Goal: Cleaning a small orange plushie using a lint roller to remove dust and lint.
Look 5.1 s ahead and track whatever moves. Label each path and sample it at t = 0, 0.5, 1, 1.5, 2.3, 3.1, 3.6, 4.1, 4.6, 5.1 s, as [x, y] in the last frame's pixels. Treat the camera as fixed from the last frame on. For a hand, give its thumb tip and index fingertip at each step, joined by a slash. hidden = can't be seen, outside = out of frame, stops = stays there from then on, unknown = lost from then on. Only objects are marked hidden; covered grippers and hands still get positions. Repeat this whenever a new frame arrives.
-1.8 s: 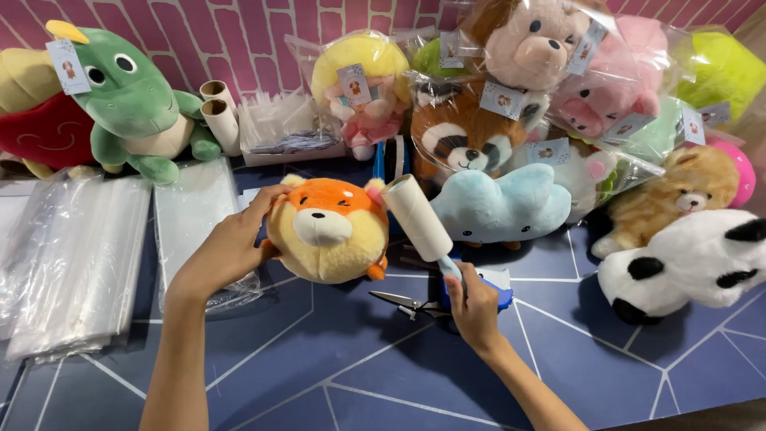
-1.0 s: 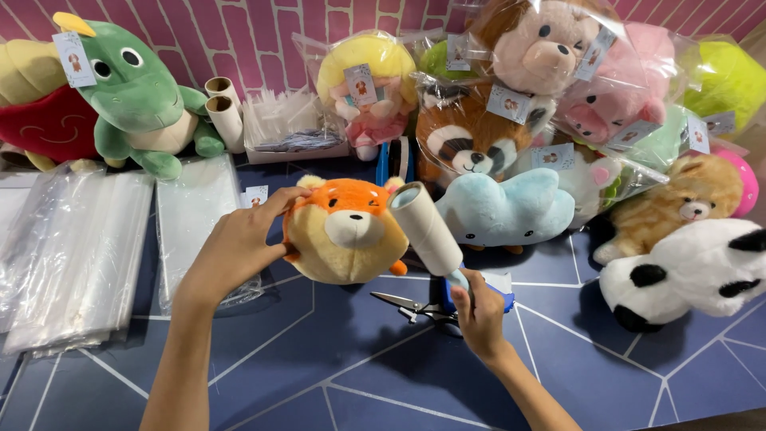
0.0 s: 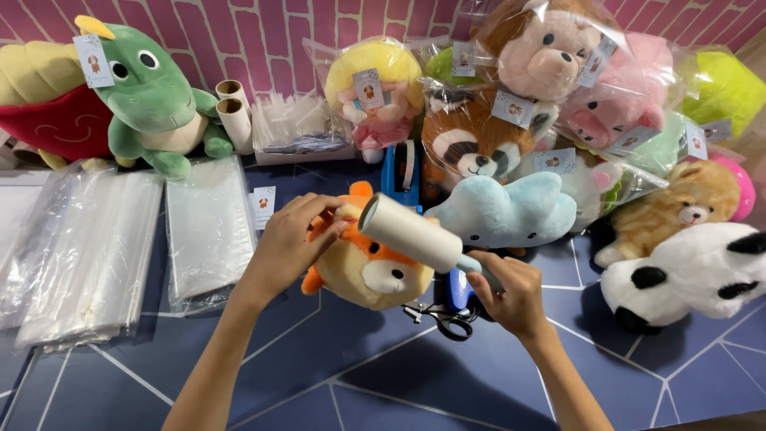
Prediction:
round orange plushie: [366, 254] [363, 253] [331, 268] [322, 267] [319, 227] [334, 231] stops
lint roller with light blue handle: [419, 237] [420, 213] [366, 254] [352, 268] [368, 232] [348, 251] [345, 254] [344, 260] [343, 266] [348, 261]
left hand: [347, 225]/[347, 213] [332, 231]/[330, 229] [280, 232]/[290, 235] [260, 246]/[272, 244] [275, 200]/[274, 198] [290, 227]/[284, 230] [294, 230]/[286, 221] [285, 227]/[281, 221] [290, 234]/[288, 234] [287, 235]/[287, 236]
right hand: [466, 268]/[465, 257] [472, 252]/[475, 246] [415, 301]/[419, 293] [401, 316]/[403, 305] [404, 292]/[402, 277] [395, 301]/[394, 282] [393, 304]/[392, 282] [390, 310]/[390, 285] [394, 309]/[392, 287] [398, 308]/[395, 285]

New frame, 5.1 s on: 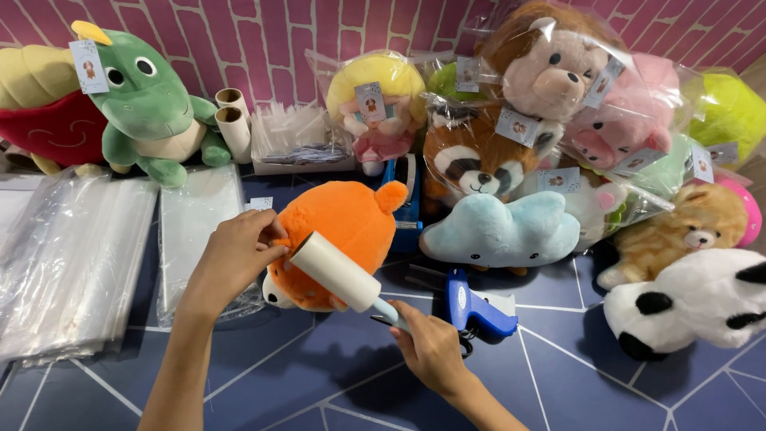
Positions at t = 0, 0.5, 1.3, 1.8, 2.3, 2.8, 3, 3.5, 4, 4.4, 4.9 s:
round orange plushie: [333, 243] [332, 241] [316, 235] [320, 234] [325, 235] [329, 238] [326, 240] [334, 243] [340, 247] stops
lint roller with light blue handle: [343, 277] [344, 274] [387, 243] [395, 236] [381, 243] [386, 241] [391, 242] [396, 240] [362, 257] stops
left hand: [280, 249]/[280, 250] [278, 248]/[278, 247] [256, 237]/[262, 236] [264, 236]/[267, 237] [274, 238]/[277, 241] [286, 242]/[284, 245] [291, 240]/[291, 241] [309, 251]/[309, 252] [292, 258]/[302, 261] [305, 264]/[308, 268] [312, 257]/[308, 265]
right hand: [394, 327]/[391, 303] [390, 325]/[390, 300] [418, 307]/[420, 287] [423, 301]/[425, 282] [414, 302]/[417, 283] [419, 300]/[421, 282] [424, 307]/[424, 283] [425, 305]/[425, 284] [408, 312]/[406, 290] stops

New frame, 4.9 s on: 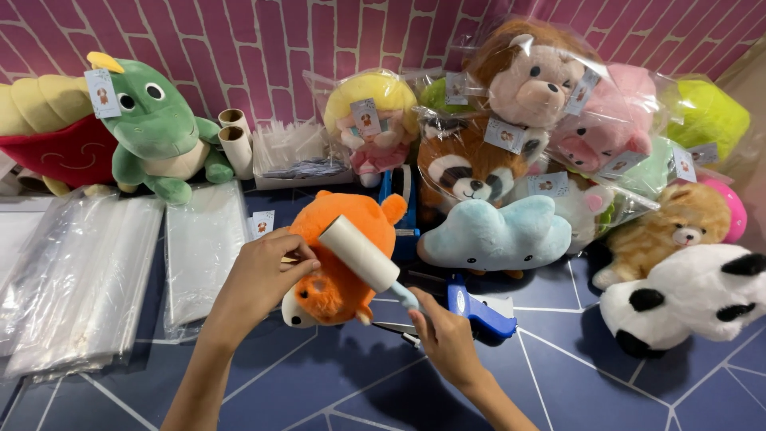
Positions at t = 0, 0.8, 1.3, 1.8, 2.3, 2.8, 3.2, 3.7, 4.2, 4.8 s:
lint roller with light blue handle: [366, 259] [408, 234] [360, 278] [372, 263] [387, 251] [395, 246] [363, 273] [371, 263] [391, 245] [410, 235]
left hand: [317, 263]/[313, 271] [320, 267]/[303, 212] [310, 290]/[306, 216] [318, 285]/[308, 215] [323, 287]/[308, 215] [323, 287]/[308, 215] [316, 288]/[309, 216] [322, 289]/[309, 216] stops
right hand: [412, 312]/[407, 292] [434, 293]/[433, 282] [397, 325]/[398, 304] [405, 317]/[406, 303] [417, 306]/[419, 294] [422, 303]/[423, 291] [403, 320]/[407, 303] [410, 312]/[412, 296] [419, 303]/[420, 286] [433, 295]/[434, 280]

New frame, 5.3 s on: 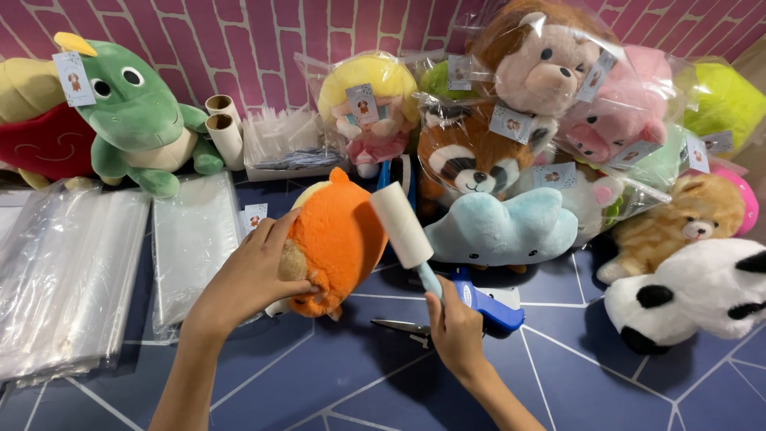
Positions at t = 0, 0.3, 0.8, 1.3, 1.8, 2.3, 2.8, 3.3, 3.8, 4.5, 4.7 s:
lint roller with light blue handle: [406, 233] [389, 242] [389, 242] [409, 231] [413, 230] [403, 235] [374, 253] [403, 234] [401, 237] [391, 242] [382, 248]
left hand: [315, 288]/[300, 213] [317, 287]/[301, 212] [313, 284]/[307, 210] [316, 292]/[310, 211] [287, 284]/[304, 229] [269, 285]/[285, 230] [263, 283]/[288, 236] [260, 281]/[295, 237] [265, 277]/[303, 231] [281, 284]/[317, 221] [289, 287]/[319, 219]
right hand: [430, 297]/[432, 278] [417, 304]/[418, 286] [420, 300]/[421, 283] [434, 292]/[429, 281] [437, 292]/[436, 277] [426, 300]/[425, 282] [410, 314]/[409, 294] [426, 298]/[424, 279] [429, 302]/[425, 284] [422, 303]/[420, 286] [418, 312]/[415, 295]

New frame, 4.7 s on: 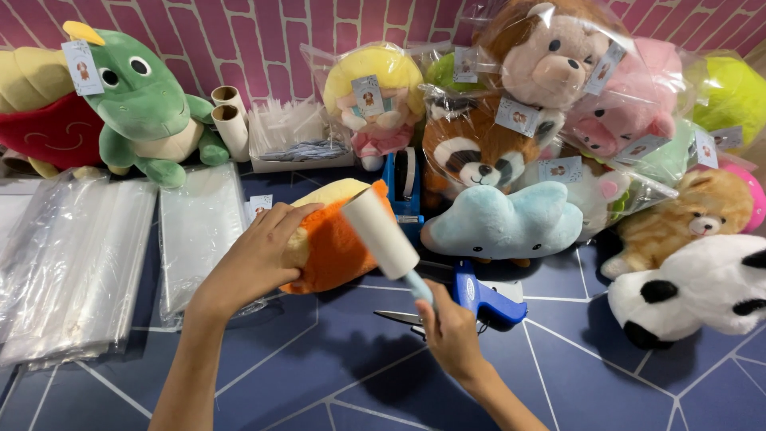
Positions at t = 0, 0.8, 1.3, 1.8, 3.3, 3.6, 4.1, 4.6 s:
lint roller with light blue handle: [385, 239] [412, 224] [410, 226] [390, 239] [403, 229] [397, 232] [411, 224] [384, 238]
left hand: [293, 276]/[323, 210] [292, 275]/[319, 206] [291, 274]/[316, 203] [297, 271]/[309, 198] [292, 274]/[312, 204] [292, 275]/[312, 205] [295, 283]/[313, 211] [290, 280]/[316, 215]
right hand: [421, 303]/[418, 287] [437, 286]/[432, 272] [435, 289]/[433, 273] [422, 302]/[421, 283] [424, 291]/[420, 279] [419, 294]/[418, 283] [433, 288]/[429, 274] [416, 304]/[417, 283]

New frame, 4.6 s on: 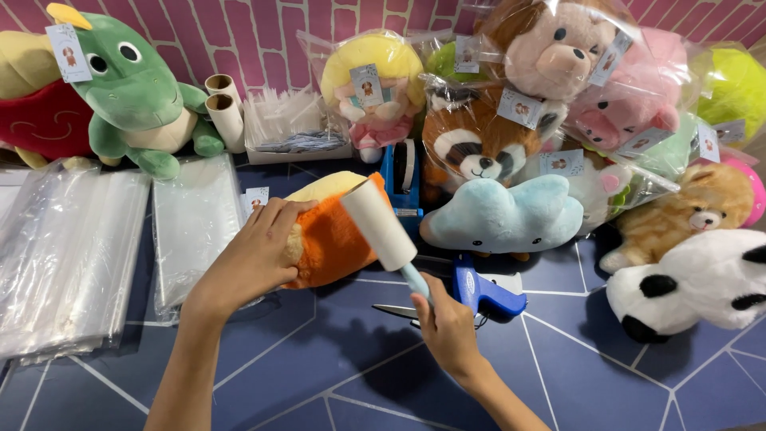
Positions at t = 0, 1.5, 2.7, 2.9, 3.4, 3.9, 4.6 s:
lint roller with light blue handle: [383, 232] [408, 217] [357, 253] [404, 222] [409, 222] [404, 225] [358, 254]
left hand: [287, 275]/[314, 209] [293, 274]/[313, 215] [290, 267]/[301, 182] [291, 259]/[297, 192] [299, 253]/[292, 255] [302, 242]/[290, 251] [299, 228]/[297, 229]
right hand: [416, 298]/[416, 277] [436, 280]/[439, 260] [399, 307]/[402, 291] [427, 287]/[424, 274] [430, 288]/[426, 273] [426, 294]/[423, 275] [391, 313]/[394, 294]

